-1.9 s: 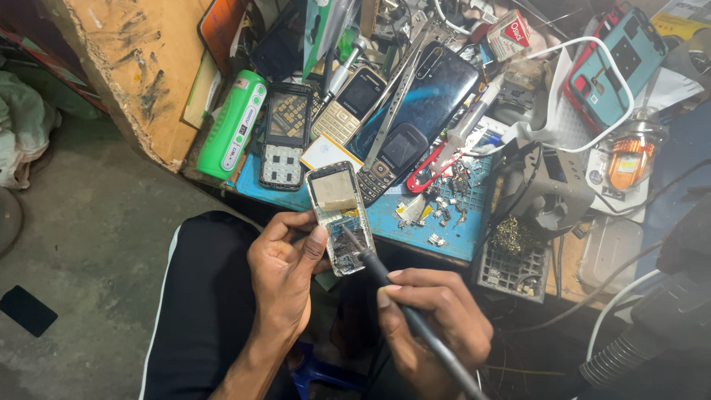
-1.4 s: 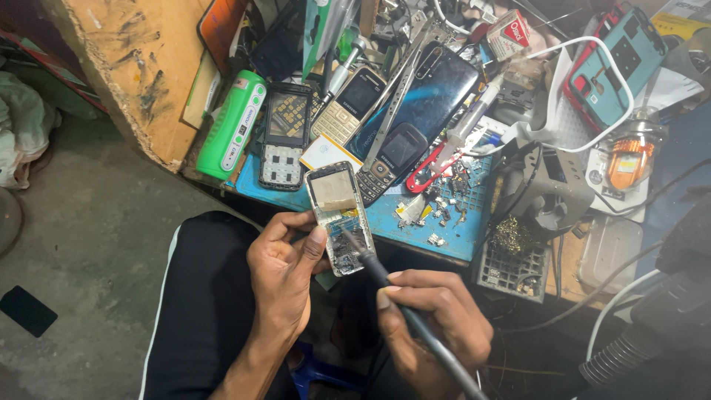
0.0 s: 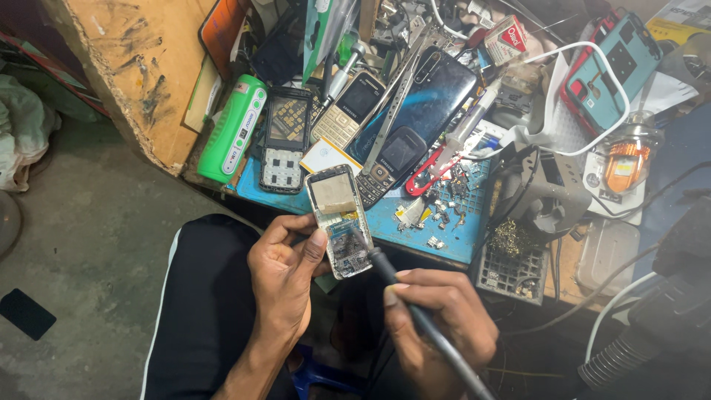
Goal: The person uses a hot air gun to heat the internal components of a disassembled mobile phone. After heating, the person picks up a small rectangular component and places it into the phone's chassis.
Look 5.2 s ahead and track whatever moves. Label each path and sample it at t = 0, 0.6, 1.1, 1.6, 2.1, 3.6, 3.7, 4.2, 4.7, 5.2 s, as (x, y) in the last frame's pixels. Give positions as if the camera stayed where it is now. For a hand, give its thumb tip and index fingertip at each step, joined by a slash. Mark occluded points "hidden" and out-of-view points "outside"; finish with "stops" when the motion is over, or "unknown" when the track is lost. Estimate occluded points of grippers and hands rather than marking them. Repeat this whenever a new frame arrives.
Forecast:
soldering iron with dark handle: (421, 319) (422, 319) (422, 319) (419, 319) (415, 319) (421, 317) (422, 317) (422, 317) (422, 317) (448, 303)
right hand: (391, 288)/(405, 287) (393, 288)/(406, 287) (392, 289)/(405, 286) (393, 288)/(404, 287) (385, 291)/(398, 290) (391, 287)/(405, 286) (391, 286)/(405, 284) (390, 287)/(404, 285) (391, 288)/(404, 284) (419, 275)/(434, 273)

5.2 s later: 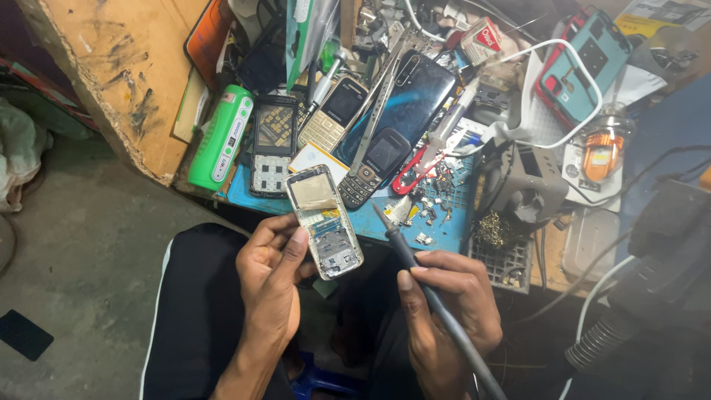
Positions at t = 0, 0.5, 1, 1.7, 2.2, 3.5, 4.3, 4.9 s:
soldering iron with dark handle: (432, 298) (535, 303) (603, 318) (581, 295) (548, 283) (555, 268) stops
open white phone chassis: (324, 221) (327, 222) (333, 233) (353, 241) (368, 224) (314, 197) (309, 221) (269, 213)
left hand: (304, 230)/(306, 218) (305, 231)/(308, 217) (313, 239)/(316, 223) (333, 249)/(333, 231) (347, 234)/(347, 218) (291, 206)/(295, 190) (283, 226)/(291, 209) (238, 223)/(248, 207)
right hand: (404, 272)/(417, 269) (508, 274)/(527, 271) (557, 270)/(574, 264) (537, 245)/(562, 231) (517, 242)/(551, 237) (360, 228)/(363, 215) (348, 250)/(347, 230) (381, 247)/(377, 239)

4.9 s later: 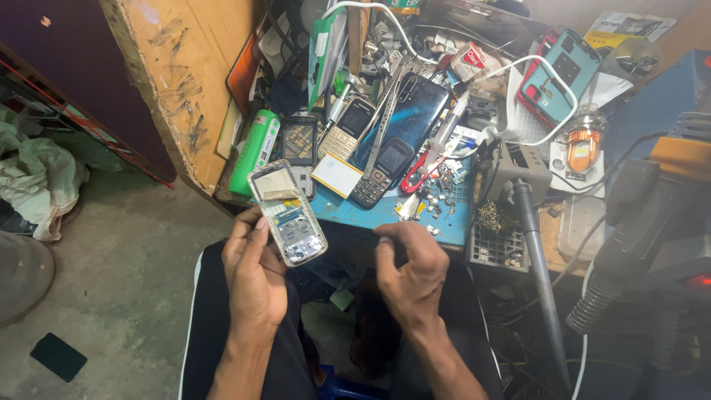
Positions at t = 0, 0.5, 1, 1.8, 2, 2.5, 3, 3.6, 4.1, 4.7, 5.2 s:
open white phone chassis: (287, 212) (300, 212) (301, 213) (304, 212) (303, 212) (306, 212) (309, 213) (314, 214) (293, 208) (288, 222) (301, 227)
small white and grey flex component: (409, 208) (407, 208) (396, 208) (393, 207) (393, 205) (410, 195) (404, 210) (401, 206) (399, 197) stops
left hand: (260, 221)/(268, 208) (274, 218)/(281, 206) (276, 217)/(283, 207) (279, 216)/(288, 204) (279, 217)/(288, 206) (280, 216)/(289, 206) (283, 216)/(293, 204) (287, 217)/(297, 205) (266, 215)/(274, 201) (261, 227)/(268, 214) (273, 230)/(283, 217)
right hand: (385, 237)/(382, 230) (409, 232)/(418, 208) (397, 236)/(407, 207) (394, 217)/(410, 202) (396, 214)/(411, 203) (415, 205)/(411, 209) (417, 209)/(405, 212) (407, 212)/(406, 218) (408, 208)/(422, 191) (391, 216)/(395, 212) (362, 198)/(365, 183)

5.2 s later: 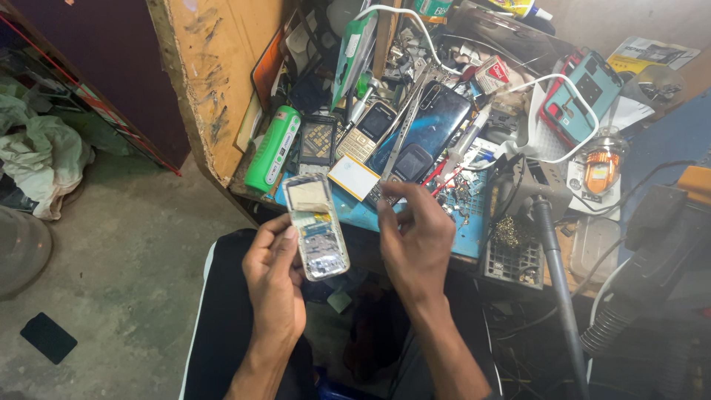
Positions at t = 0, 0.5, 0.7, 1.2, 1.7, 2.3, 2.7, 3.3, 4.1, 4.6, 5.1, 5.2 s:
open white phone chassis: (317, 227) (312, 223) (326, 226) (351, 235) (342, 231) (348, 214) (366, 214) (361, 213) (363, 216) (364, 215) (340, 217) (337, 219)
small LCD screen with white back: (353, 178) (356, 173) (393, 175) (403, 227) (408, 210) (433, 174) (424, 175) (456, 169) (473, 55) (450, 67) (444, 146) (432, 180)
black keypad phone: (404, 172) (404, 172) (404, 172) (404, 172) (404, 172) (404, 172) (400, 178) (410, 175) (428, 84) (417, 82) stops
left hand: (289, 228)/(299, 216) (287, 226)/(295, 214) (303, 227)/(311, 216) (330, 232)/(336, 224) (320, 228)/(327, 220) (325, 214)/(332, 204) (348, 212)/(351, 203) (341, 214)/(347, 204) (342, 215)/(349, 207) (343, 216)/(348, 204) (317, 219)/(324, 208) (313, 220)/(321, 211)
right hand: (382, 202)/(387, 187) (351, 192)/(367, 159) (382, 198)/(408, 167) (391, 246)/(411, 220) (398, 229)/(414, 186) (407, 175)/(438, 150) (401, 182)/(434, 155) (434, 159)/(445, 149) (463, 57)/(469, 45) (457, 75)/(463, 57) (430, 138)/(425, 124) (419, 177)/(417, 161)

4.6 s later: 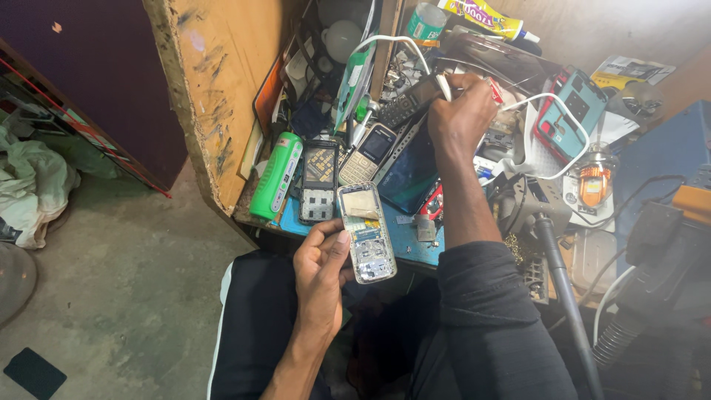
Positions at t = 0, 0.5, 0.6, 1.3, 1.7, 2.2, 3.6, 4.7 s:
open white phone chassis: (367, 232) (344, 235) (340, 238) (361, 244) (366, 237) (369, 234) stops
small LCD screen with white back: (443, 87) (443, 165) (432, 197) (417, 274) (422, 274) (424, 273) (411, 263) (408, 273)
left hand: (346, 235)/(351, 222) (321, 239)/(328, 227) (318, 240)/(324, 230) (347, 243)/(345, 237) (358, 240)/(345, 237) (357, 238)/(345, 230) (381, 267)/(383, 259) (382, 276)/(368, 249)
right hand: (450, 94)/(455, 77) (430, 158)/(424, 144) (419, 194)/(417, 179) (410, 276)/(408, 242) (403, 263)/(408, 255) (408, 261)/(413, 251) (404, 270)/(414, 247) (411, 276)/(412, 273)

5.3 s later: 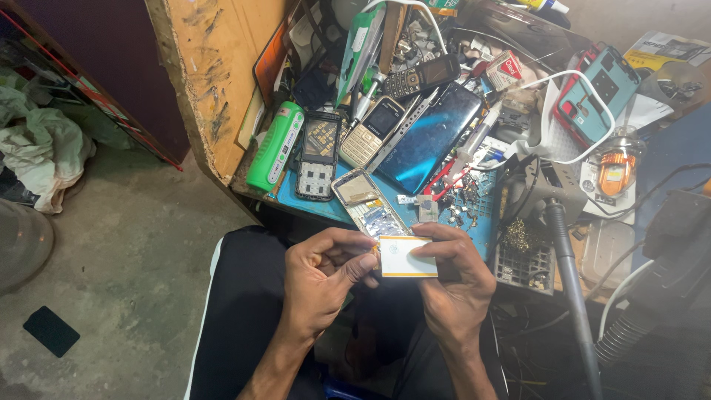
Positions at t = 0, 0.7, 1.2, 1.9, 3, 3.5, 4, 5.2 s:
small LCD screen with white back: (408, 257) (409, 238) (401, 245) (416, 206) (396, 163) (373, 171) (364, 179) (355, 183)
left hand: (373, 256)/(372, 243) (370, 250)/(373, 241) (373, 254)/(371, 231) (353, 222)/(351, 206) (355, 197)/(348, 178) (356, 220)/(354, 206) (348, 227)/(359, 212) (349, 206)/(341, 191)
right hand: (417, 266)/(417, 252) (408, 250)/(432, 220) (411, 254)/(420, 229) (422, 207)/(432, 211) (400, 180)/(407, 166) (389, 191)/(388, 168) (387, 197)/(382, 178) (382, 189)/(390, 179)

